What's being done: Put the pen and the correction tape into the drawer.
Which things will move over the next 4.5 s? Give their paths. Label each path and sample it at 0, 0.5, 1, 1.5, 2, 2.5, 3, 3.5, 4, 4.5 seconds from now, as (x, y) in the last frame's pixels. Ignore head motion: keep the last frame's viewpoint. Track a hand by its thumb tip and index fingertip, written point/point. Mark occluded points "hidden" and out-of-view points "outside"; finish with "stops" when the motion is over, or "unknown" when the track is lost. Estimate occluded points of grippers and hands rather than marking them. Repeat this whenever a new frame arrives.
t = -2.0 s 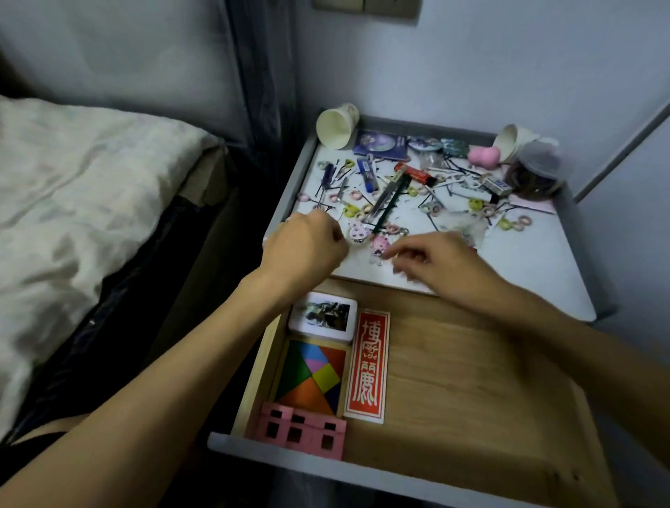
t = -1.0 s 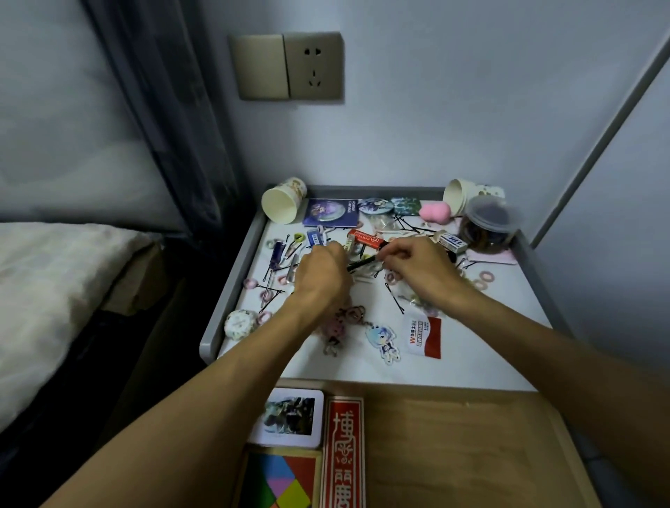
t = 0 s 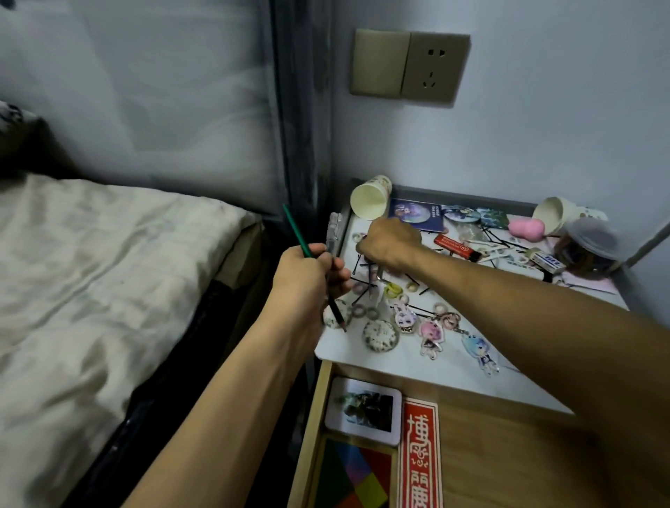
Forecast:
green pencil: (313, 266) (400, 292) (509, 345) (529, 350) (570, 408) (498, 438) (455, 507) (404, 498) outside outside
clear-capped pen: (332, 239) (418, 263) (518, 333) (524, 366) (474, 316) (428, 316) (343, 311) (342, 349) (371, 373) (474, 415)
dark blue-capped pen: (373, 272) (442, 290) (530, 346) (530, 384) (482, 320) (434, 323) (353, 336) (350, 347) (366, 380) (455, 389)
left hand: (325, 259)/(326, 249) (412, 276)/(423, 297) (519, 367)/(523, 364) (518, 387)/(520, 400) (509, 335)/(498, 342) (447, 332)/(453, 346) (353, 315)/(371, 338) (336, 309)/(373, 342) (378, 336)/(386, 358) (478, 381)/(496, 392)
right hand: (360, 243)/(372, 244) (444, 277)/(440, 291) (526, 355)/(515, 356) (553, 313)/(538, 316) (519, 346)/(504, 348) (483, 416)/(470, 422) (442, 490)/(449, 499) (400, 449)/(409, 462) (420, 433)/(429, 456) (462, 428)/(459, 434)

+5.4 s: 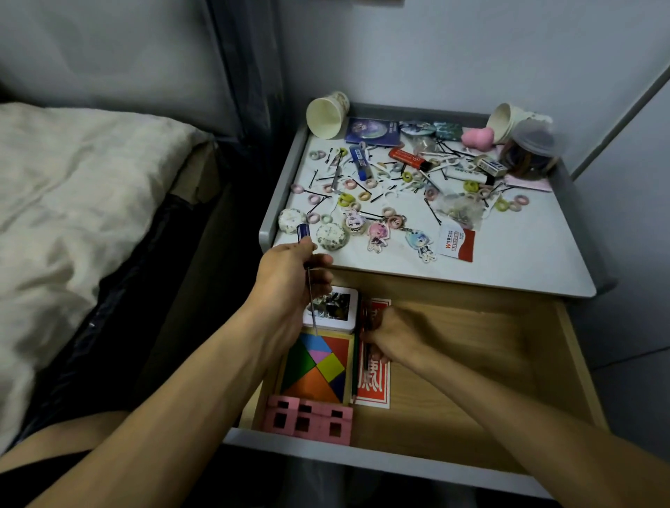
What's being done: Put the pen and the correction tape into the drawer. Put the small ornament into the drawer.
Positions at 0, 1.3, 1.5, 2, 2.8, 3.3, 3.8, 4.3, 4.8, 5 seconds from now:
dark blue-capped pen: (309, 274) (369, 315) (380, 327) (369, 333) (368, 332) stops
left hand: (310, 241)/(318, 246) (380, 284)/(377, 292) (361, 288)/(360, 289) (321, 297)/(310, 297) (321, 291)/(310, 293) (303, 221)/(306, 201) (295, 212)/(296, 194) (338, 226)/(349, 205) (336, 231)/(344, 204) (339, 240)/(346, 208)
right hand: (365, 334)/(371, 340) (368, 303)/(359, 310) (377, 320)/(373, 325) (368, 322)/(377, 319) (371, 309)/(373, 305) (378, 249)/(370, 233) (344, 225)/(337, 209) (377, 187)/(368, 188) (352, 216)/(323, 199) (346, 210)/(319, 202)

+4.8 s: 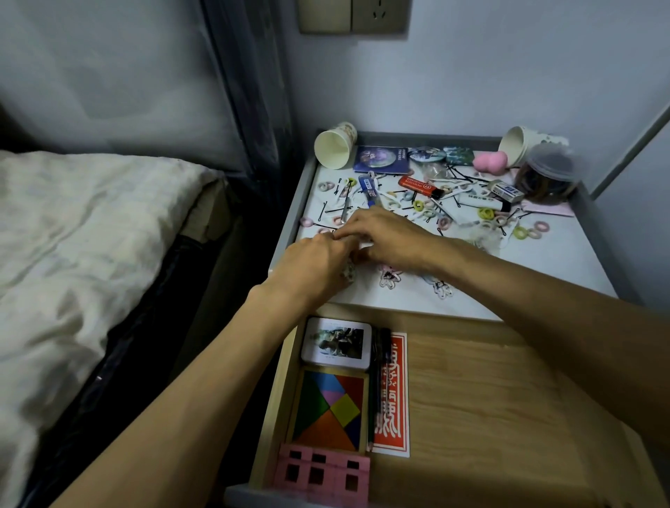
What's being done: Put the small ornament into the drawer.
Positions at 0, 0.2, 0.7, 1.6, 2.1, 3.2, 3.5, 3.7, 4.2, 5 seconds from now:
round white patterned ornament: (349, 271) (351, 271) (343, 253) (305, 302) (308, 298) (366, 339) (373, 324) (370, 325) (352, 359) (332, 472)
small pink bunny ornament: hidden hidden (364, 213) (311, 432) (293, 458) (295, 472) stops
left hand: (346, 267)/(353, 238) (349, 276)/(356, 242) (353, 262)/(352, 241) (322, 311)/(323, 287) (317, 309)/(317, 285) (371, 349)/(372, 293) (376, 339)/(371, 303) (374, 332)/(375, 303) (332, 362)/(356, 325) (282, 344)/(287, 344)
right hand: (362, 250)/(332, 233) (356, 244)/(329, 236) (366, 211)/(362, 206) (312, 434)/(307, 422) (284, 450)/(295, 442) (362, 323)/(354, 324) (377, 315)/(368, 316) (376, 321)/(369, 324) (351, 368)/(347, 360) (330, 476)/(314, 442)

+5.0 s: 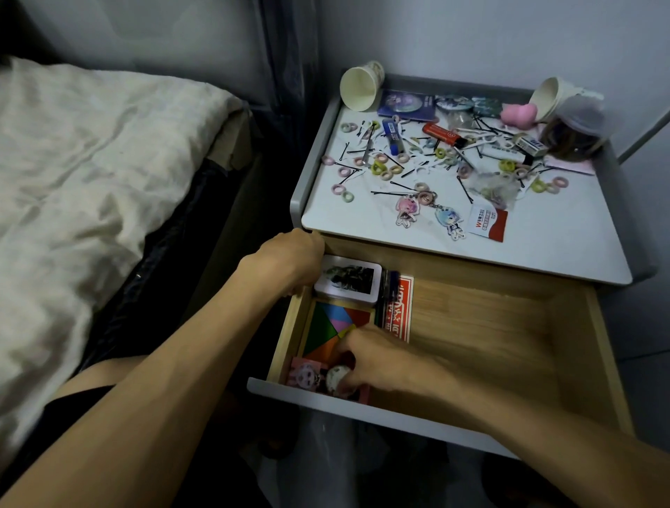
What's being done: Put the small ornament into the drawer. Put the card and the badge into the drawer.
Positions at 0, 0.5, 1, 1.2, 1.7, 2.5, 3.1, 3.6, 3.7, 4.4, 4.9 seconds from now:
purple illustrated card: (406, 105) (406, 105) (406, 105) (406, 105) (418, 102) (421, 113) (420, 53) (440, 218) (431, 224) (417, 228) (439, 235)
teal square badge: (486, 107) (486, 107) (486, 107) (486, 107) (483, 104) (482, 97) (517, 72) (463, 189) (454, 201) (439, 211) (447, 220)
left hand: (300, 271)/(306, 270) (332, 236)/(328, 231) (408, 152)/(407, 154) (409, 138)/(408, 139) (442, 97)/(411, 93) (420, 114)/(395, 88) (424, 51)/(430, 42) (458, 182)/(462, 197) (446, 194)/(452, 208) (435, 205)/(436, 219) (453, 210)/(458, 219)
right hand: (337, 385)/(323, 359) (366, 314)/(361, 302) (475, 180)/(465, 176) (478, 145)/(470, 142) (494, 102)/(488, 92) (477, 110)/(492, 91) (513, 79)/(521, 49) (479, 188)/(473, 171) (490, 191)/(482, 186) (495, 236)/(508, 223) (468, 233)/(472, 198)

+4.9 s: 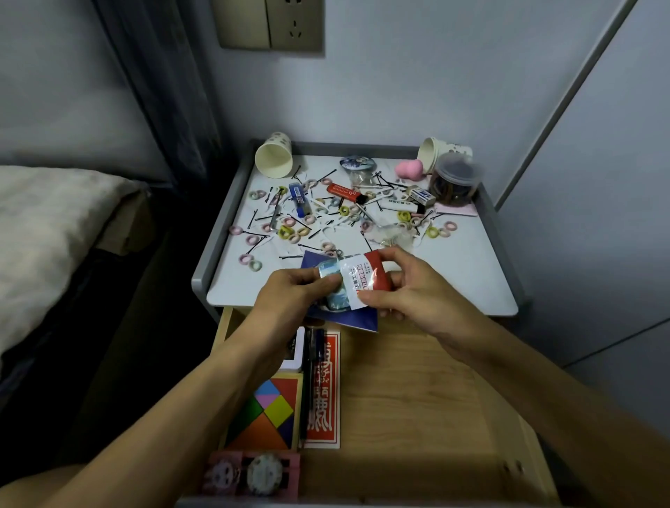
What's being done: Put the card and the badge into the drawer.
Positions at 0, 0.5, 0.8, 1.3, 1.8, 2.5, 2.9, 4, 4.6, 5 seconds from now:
purple illustrated card: (339, 295) (328, 296) (252, 304) (199, 309) (212, 307) (215, 299) (222, 299) (276, 400) stops
teal square badge: (335, 285) (318, 287) (288, 311) (249, 344) (249, 346) (257, 343) stops
red and white card packet: (364, 278) (349, 288) (322, 312) (276, 341) (273, 342) (287, 343) stops
left hand: (339, 275)/(347, 282) (335, 287)/(333, 289) (259, 303)/(252, 309) (193, 312)/(187, 309) (201, 314)/(199, 312) (198, 300)/(204, 297) (202, 297)/(211, 297) (246, 336)/(237, 327) (248, 331)/(236, 319) (249, 331)/(236, 321)
right hand: (358, 294)/(360, 258) (345, 285)/(339, 277) (320, 309)/(311, 304) (271, 344)/(274, 339) (269, 342)/(278, 338) (279, 341)/(287, 350) (275, 342)/(291, 357) (287, 408)/(280, 412) (289, 409)/(287, 410) (289, 410)/(292, 408)

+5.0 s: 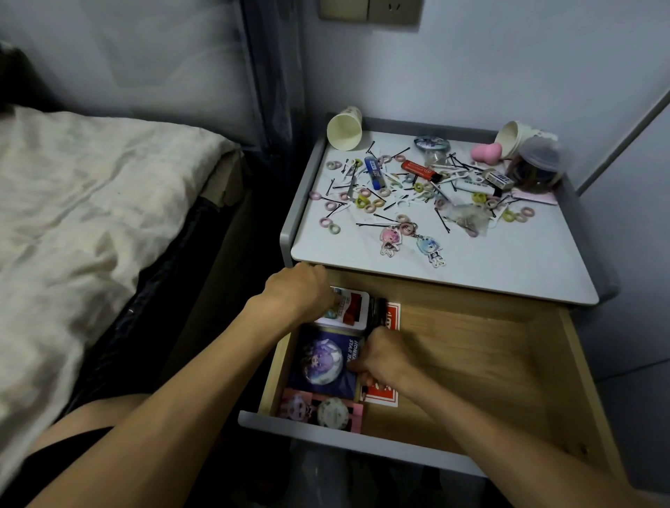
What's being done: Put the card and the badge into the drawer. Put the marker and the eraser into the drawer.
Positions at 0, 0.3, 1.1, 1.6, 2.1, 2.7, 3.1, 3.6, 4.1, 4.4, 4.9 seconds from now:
blue and clear slim case: (375, 173) (375, 173) (387, 159) (395, 150) (406, 174) (413, 219) (417, 250) (410, 246) (394, 228) (377, 222) (391, 233)
red lighter: (421, 171) (421, 171) (414, 168) (463, 153) (469, 167) (497, 228) (465, 262) (483, 265) (479, 272) (454, 290) (450, 280)
white lighter with black top: (478, 188) (478, 188) hidden hidden hidden (481, 250) (448, 269) (450, 278) (451, 253) (420, 270) (403, 297)
left hand: (328, 287)/(314, 277) (340, 268)/(324, 265) (382, 159)/(372, 153) (395, 153)/(405, 148) (404, 187)/(421, 163) (434, 224)/(439, 237) (453, 291)/(454, 277) (441, 262)/(441, 270) (429, 249)/(432, 250) (424, 241)/(418, 245) (431, 248)/(418, 255)
right hand: (352, 367)/(356, 364) (373, 331)/(378, 338) (409, 164)/(425, 166) (467, 162)/(471, 157) (465, 168)/(479, 164) (468, 228)/(470, 249) (438, 258)/(437, 278) (457, 260)/(464, 270) (456, 264)/(447, 261) (434, 283)/(436, 289) (441, 286)/(443, 264)

